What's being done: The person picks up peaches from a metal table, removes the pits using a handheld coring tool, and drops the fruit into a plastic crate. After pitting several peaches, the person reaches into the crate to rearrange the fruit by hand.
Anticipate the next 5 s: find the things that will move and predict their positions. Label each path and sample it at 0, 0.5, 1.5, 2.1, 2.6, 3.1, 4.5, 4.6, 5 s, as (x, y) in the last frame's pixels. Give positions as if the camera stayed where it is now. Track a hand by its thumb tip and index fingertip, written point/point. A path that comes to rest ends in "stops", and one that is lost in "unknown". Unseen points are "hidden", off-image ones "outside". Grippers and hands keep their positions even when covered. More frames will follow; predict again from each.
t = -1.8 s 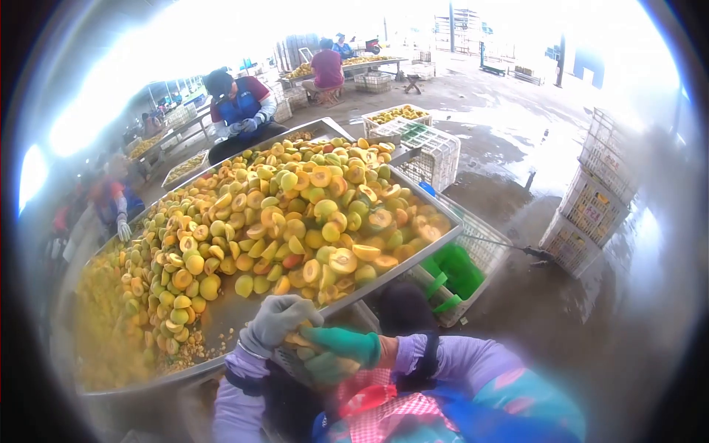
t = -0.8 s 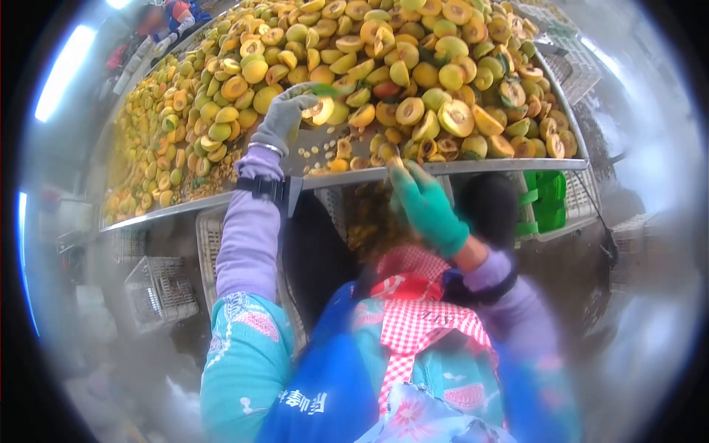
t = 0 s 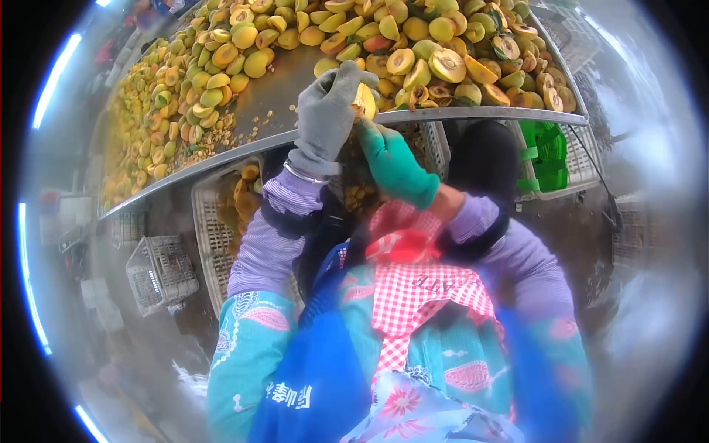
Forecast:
wooden-handled coring tool: (369, 123) (391, 164) (381, 165) (351, 81) (349, 93) (362, 100) (359, 168) (374, 161) (408, 136)
yellow peach half: (361, 102) (384, 96) hidden hidden hidden hidden hidden hidden hidden
yellow peach half: (326, 69) (326, 69) (326, 69) (327, 60) (342, 84) (364, 84) (300, 122) (250, 157) hidden
left hand: (351, 68)/(369, 83) (389, 55)/(402, 82) (244, 163)/(235, 164) (328, 58)/(333, 50) (355, 77)/(353, 63) (359, 66)/(371, 70) (284, 97)/(311, 101) (256, 118)/(277, 118) (364, 67)/(355, 48)
right hand: (355, 134)/(350, 130) (383, 106)/(375, 137) (368, 128)/(363, 154) (355, 80)/(353, 101) (349, 94)/(344, 114) (364, 100)/(351, 124) (356, 125)/(363, 166) (363, 128)/(360, 164) (414, 100)/(396, 124)

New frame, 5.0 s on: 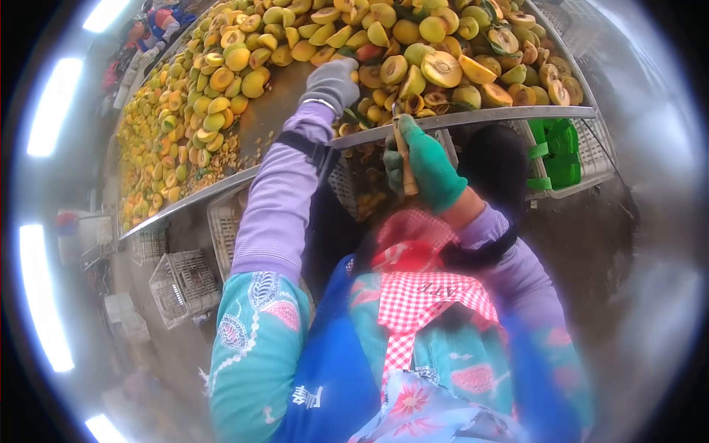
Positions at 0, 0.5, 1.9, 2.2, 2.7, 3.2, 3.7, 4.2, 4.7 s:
wooden-handled coring tool: (403, 153) (354, 140) (383, 178) (389, 191) (352, 214) (430, 163) (369, 133) (369, 149) (365, 158)
yellow peach half: (352, 75) (339, 133) (373, 131) (357, 153) (259, 175) hidden hidden hidden hidden
yellow peach half: (394, 70) (394, 70) (394, 70) (394, 70) (394, 70) (395, 75) (357, 132) (362, 143) (371, 136)
left hand: (355, 80)/(344, 61) (313, 101)/(343, 99) (369, 97)/(388, 113) (403, 119)/(397, 143) (255, 149)/(273, 146) (387, 83)/(395, 55) (368, 128)/(366, 108) (372, 130)/(368, 119) (377, 104)/(381, 118)
right hand: (405, 114)/(389, 141) (351, 146)/(361, 156) (376, 148)/(369, 181) (385, 147)/(379, 181) (343, 178)/(343, 218) (429, 125)/(414, 149) (370, 137)/(375, 149) (371, 155)/(368, 165) (364, 154)/(351, 175)

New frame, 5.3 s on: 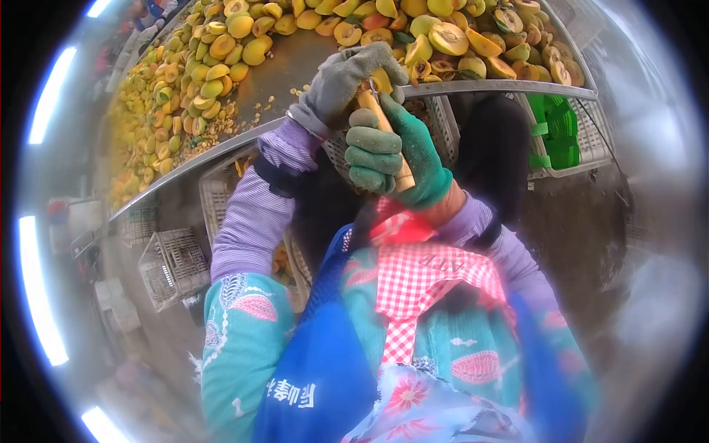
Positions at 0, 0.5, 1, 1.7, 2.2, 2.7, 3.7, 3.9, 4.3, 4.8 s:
wooden-handled coring tool: (383, 131) (398, 138) (390, 62) (361, 98) (367, 100) (382, 138) (392, 137) (414, 121) (388, 99) (375, 92)
yellow peach half: (377, 38) (377, 38) (364, 46) (351, 91) (359, 89) (378, 85) hidden hidden hidden hidden
yellow peach half: (347, 33) (347, 33) (347, 33) (347, 33) (347, 33) (347, 33) (347, 33) (350, 20) (358, 58) (356, 85)
left hand: (381, 54)/(396, 75) (325, 56)/(315, 55) (360, 41)/(355, 30) (339, 59)/(358, 55) (338, 63)/(366, 59) (391, 39)/(403, 77) (327, 42)/(314, 39) (362, 33)/(350, 23) (352, 45)/(349, 46) (356, 75)/(359, 66)
right hand: (379, 93)/(377, 118) (400, 106)/(385, 127) (393, 54)/(392, 69) (364, 101)/(374, 112) (369, 103)/(364, 126) (384, 93)/(371, 131) (388, 106)/(378, 131) (416, 84)/(398, 108) (389, 63)/(380, 82) (374, 90)/(381, 96)

